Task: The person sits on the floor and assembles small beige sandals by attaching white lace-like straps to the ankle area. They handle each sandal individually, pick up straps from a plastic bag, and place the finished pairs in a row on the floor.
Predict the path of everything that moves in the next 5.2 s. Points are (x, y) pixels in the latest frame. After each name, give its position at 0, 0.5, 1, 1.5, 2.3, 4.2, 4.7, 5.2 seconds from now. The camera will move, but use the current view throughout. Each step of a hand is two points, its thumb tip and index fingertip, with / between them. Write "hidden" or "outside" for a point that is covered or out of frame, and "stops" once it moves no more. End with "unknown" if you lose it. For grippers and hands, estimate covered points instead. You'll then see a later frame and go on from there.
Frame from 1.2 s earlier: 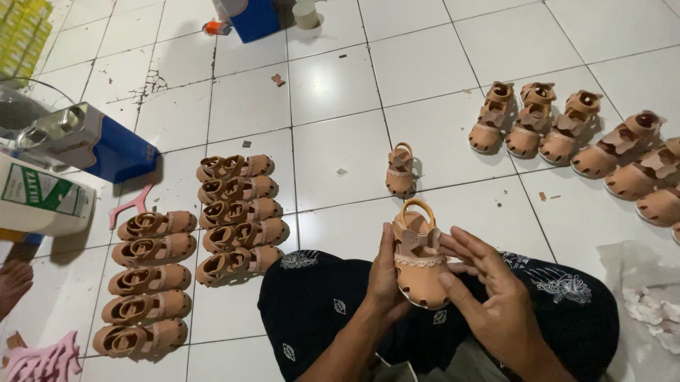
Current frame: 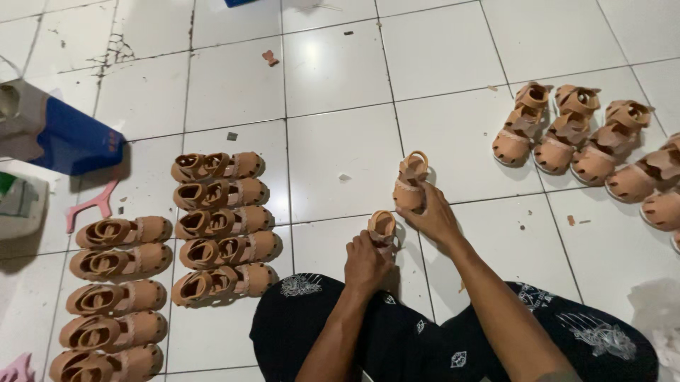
small beige sandal: (381, 233) (392, 241) (396, 245) (398, 248) (457, 142) hidden hidden hidden
small beige sandal: (410, 185) (455, 244) (443, 250) (428, 261) (469, 192) hidden hidden hidden
small beige sandal: (133, 362) (133, 362) (133, 362) (133, 362) (133, 362) (133, 362) (133, 355) outside
small beige sandal: (78, 367) (78, 367) (78, 367) (78, 367) (78, 367) (78, 367) (65, 368) (88, 350)
left hand: (394, 260)/(369, 234) (382, 268)/(378, 234) (378, 265)/(382, 233) (380, 261)/(381, 231) (398, 289)/(372, 219) (263, 294)/(249, 285) (114, 346)/(80, 363) outside/(106, 374)
right hand: (396, 210)/(417, 178) (468, 273)/(469, 230) (467, 274)/(455, 238) (433, 282)/(427, 240) (457, 169)/(478, 152) unknown

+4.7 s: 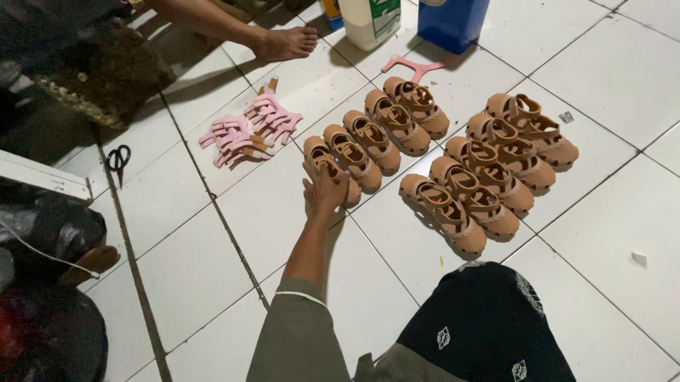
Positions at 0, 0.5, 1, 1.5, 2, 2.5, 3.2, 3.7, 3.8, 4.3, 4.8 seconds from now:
small beige sandal: (343, 189) (338, 215) outside (634, 362) (625, 367) (607, 354) (605, 351) (627, 358) (639, 362) (627, 350) (627, 350)
small beige sandal: (318, 155) (346, 163) outside outside outside outside outside outside outside outside outside
left hand: (349, 174)/(324, 161) (335, 200)/(339, 187) outside (573, 378)/(627, 355) outside/(617, 360) (560, 368)/(615, 354) (556, 362)/(614, 345) (577, 368)/(611, 344) (588, 371)/(622, 351) outside outside

